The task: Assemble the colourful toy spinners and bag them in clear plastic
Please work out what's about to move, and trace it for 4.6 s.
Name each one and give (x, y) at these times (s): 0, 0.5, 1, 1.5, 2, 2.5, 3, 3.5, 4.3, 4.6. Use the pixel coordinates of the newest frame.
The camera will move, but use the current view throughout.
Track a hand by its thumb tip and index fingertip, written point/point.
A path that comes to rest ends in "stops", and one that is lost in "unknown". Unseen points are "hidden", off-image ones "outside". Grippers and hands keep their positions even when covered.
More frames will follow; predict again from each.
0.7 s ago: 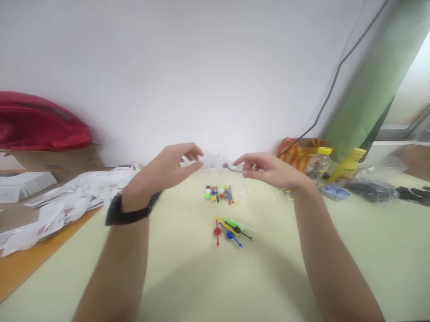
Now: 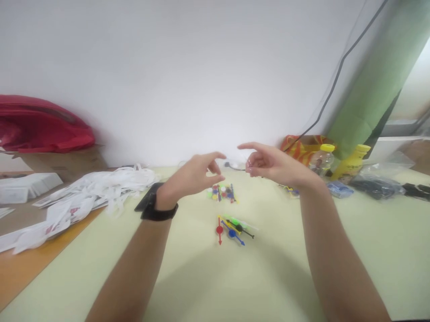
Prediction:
clear plastic bag: (233, 179) (236, 180) (233, 175) (235, 174) (235, 177) (222, 170) (209, 159) (213, 159) (236, 174) (242, 168)
white arrow spinner: (245, 224) (245, 224) (245, 224) (245, 224) (245, 224) (245, 224) (246, 224) (243, 206) (263, 143) (261, 142)
left hand: (226, 175)/(228, 163) (244, 194)/(243, 182) (238, 170)/(236, 173) (238, 170)/(237, 165) (232, 177)/(236, 177) (213, 159)/(213, 160) (206, 156)/(201, 159) (206, 153)/(206, 156) (233, 169)/(242, 174) (235, 174)/(238, 183)
right hand: (250, 173)/(238, 151) (247, 176)/(229, 152) (249, 154)/(232, 147) (255, 185)/(227, 163) (257, 201)/(226, 170) (249, 204)/(229, 181) (252, 232)/(249, 223) (253, 207)/(246, 204) (276, 138)/(273, 137) (273, 135)/(270, 135)

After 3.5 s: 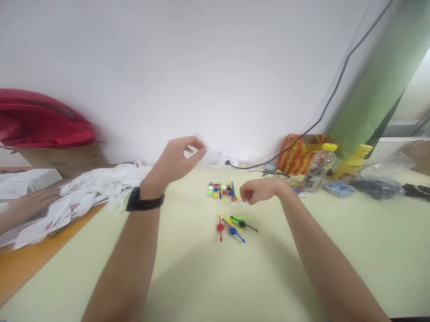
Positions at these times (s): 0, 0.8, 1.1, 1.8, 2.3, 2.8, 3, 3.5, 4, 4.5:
clear plastic bag: (214, 157) (237, 172) (244, 166) (251, 162) (251, 170) (243, 180) (246, 180) (247, 175) (252, 180) (223, 181)
white arrow spinner: (243, 204) (268, 141) (266, 140) (257, 145) (253, 161) (237, 197) (241, 196) (248, 194) (254, 193) (228, 191)
left hand: (207, 151)/(207, 154) (235, 167)/(244, 172) (237, 172)/(239, 181) (240, 179)/(242, 187) (240, 184)/(246, 187) (238, 179)/(243, 182) (241, 179)/(246, 182) (241, 189)/(245, 164) (254, 205)/(258, 193) (229, 196)/(231, 190)
right hand: (253, 205)/(247, 203) (279, 135)/(276, 135) (276, 132)/(273, 132) (268, 133)/(265, 138) (256, 149)/(250, 146) (253, 160)/(253, 153) (259, 166)/(251, 150) (262, 164)/(250, 148) (258, 157)/(250, 147) (263, 181)/(267, 187)

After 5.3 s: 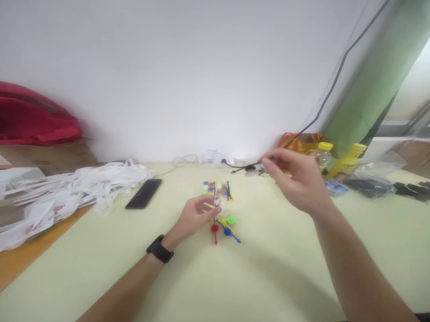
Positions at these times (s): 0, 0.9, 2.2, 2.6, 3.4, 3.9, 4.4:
clear plastic bag: (212, 192) (210, 195) (207, 192) (210, 196) (207, 193) (205, 192) (203, 193)
black arrow spinner: (249, 167) (212, 188) (208, 194) (209, 201) (209, 194) (205, 193) hidden
green arrow spinner: (231, 221) (231, 221) (237, 218) (241, 178) (201, 204) (197, 201) (194, 200)
left hand: (221, 209)/(219, 202) (220, 208)/(218, 198) (216, 204)/(212, 196) (218, 209)/(214, 198) (218, 204)/(215, 198) (214, 200)/(211, 196) (211, 199)/(209, 196)
right hand: (264, 164)/(261, 168) (216, 170)/(207, 169) (247, 215)/(248, 223) (251, 173)/(255, 183) (215, 166)/(215, 172) (230, 211)/(221, 210) (222, 214)/(219, 213)

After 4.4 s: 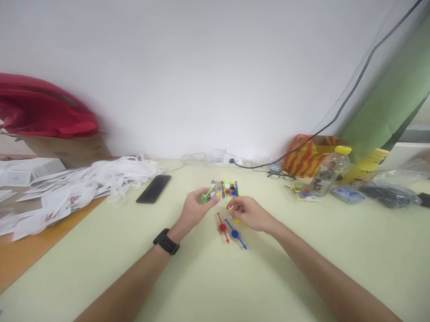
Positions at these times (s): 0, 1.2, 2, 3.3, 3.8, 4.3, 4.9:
clear plastic bag: (212, 191) (218, 197) (217, 192) (217, 196) (216, 195) (211, 192) (218, 198)
green arrow spinner: (204, 198) (211, 206) (208, 201) (209, 205) (209, 204) (201, 198) (209, 206)
yellow arrow spinner: (236, 219) (223, 195) (213, 197) (215, 202) (215, 199) (207, 195) (215, 203)
blue arrow spinner: (234, 233) (234, 233) (234, 233) (224, 188) (221, 197) (215, 193) (223, 202)
red arrow spinner: (222, 228) (222, 228) (222, 228) (222, 228) (222, 228) (227, 230) (227, 171)
left hand: (221, 198)/(218, 194) (229, 209)/(226, 206) (227, 204)/(226, 195) (228, 209)/(225, 199) (227, 205)/(224, 196) (219, 201)/(215, 192) (227, 210)/(224, 198)
right hand: (231, 214)/(227, 212) (225, 182)/(226, 189) (234, 178)/(230, 175) (228, 180)/(224, 188) (235, 170)/(240, 181) (224, 226)/(217, 219) (231, 164)/(231, 164)

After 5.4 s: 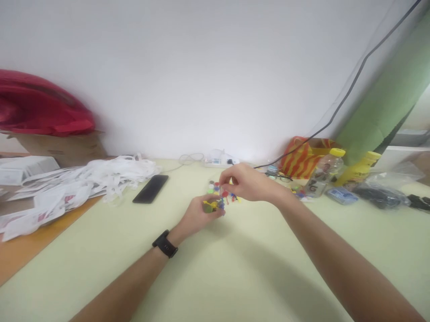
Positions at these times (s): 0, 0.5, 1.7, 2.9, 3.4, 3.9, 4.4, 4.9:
clear plastic bag: (217, 199) (225, 218) (232, 236) (237, 236) (237, 241) (237, 241) (239, 244) (236, 240)
green arrow spinner: (207, 207) (215, 215) (224, 243) (229, 246) (227, 251) (227, 253) (229, 256) (226, 250)
yellow arrow spinner: (213, 205) (219, 216) (230, 238) (234, 241) (233, 242) (234, 244) (235, 248) (232, 241)
blue arrow spinner: (220, 204) (229, 224) (238, 242) (243, 245) (242, 247) (243, 248) (245, 252) (242, 248)
red arrow spinner: (225, 193) (227, 215) (235, 237) (241, 240) (239, 241) (240, 241) (241, 245) (238, 241)
left hand: (226, 211)/(225, 201) (235, 224)/(234, 216) (226, 222)/(225, 225) (224, 209)/(228, 205) (234, 214)/(233, 218) (235, 218)/(234, 216) (237, 218)/(236, 221) (231, 212)/(230, 217)
right hand: (228, 187)/(223, 193) (250, 176)/(246, 177) (244, 214)/(244, 222) (252, 217)/(247, 219) (255, 219)/(248, 226) (245, 218)/(246, 224) (242, 218)/(241, 224) (247, 217)/(245, 222)

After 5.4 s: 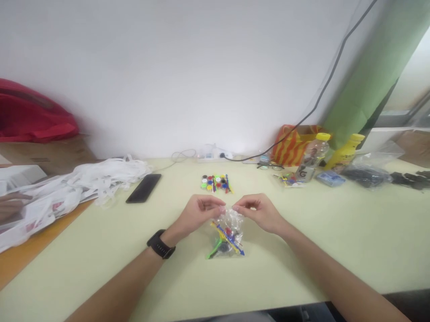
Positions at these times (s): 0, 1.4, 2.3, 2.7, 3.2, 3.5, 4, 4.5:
clear plastic bag: (227, 233) (227, 217) (229, 219) (226, 216) (229, 218) (227, 217) (228, 218) (234, 230)
green arrow spinner: (218, 245) (219, 225) (221, 228) (219, 222) (221, 226) (220, 224) (220, 224) (226, 238)
yellow arrow spinner: (223, 236) (224, 221) (225, 219) (223, 219) (225, 218) (224, 217) (224, 217) (230, 227)
blue arrow spinner: (231, 240) (232, 224) (233, 220) (230, 219) (233, 220) (232, 217) (232, 219) (239, 230)
red arrow spinner: (228, 232) (229, 218) (230, 216) (229, 214) (229, 214) (229, 214) (229, 214) (235, 223)
left hand: (226, 210)/(226, 207) (216, 204)/(216, 203) (219, 203)/(218, 203) (219, 205)/(219, 203) (220, 203)/(216, 206) (217, 204)/(218, 203) (220, 207)/(220, 203) (225, 213)/(224, 220)
right hand: (234, 208)/(234, 213) (243, 202)/(238, 201) (239, 200)/(237, 201) (239, 203)/(236, 202) (239, 201)/(235, 201) (240, 201)/(234, 200) (237, 204)/(235, 202) (232, 212)/(233, 217)

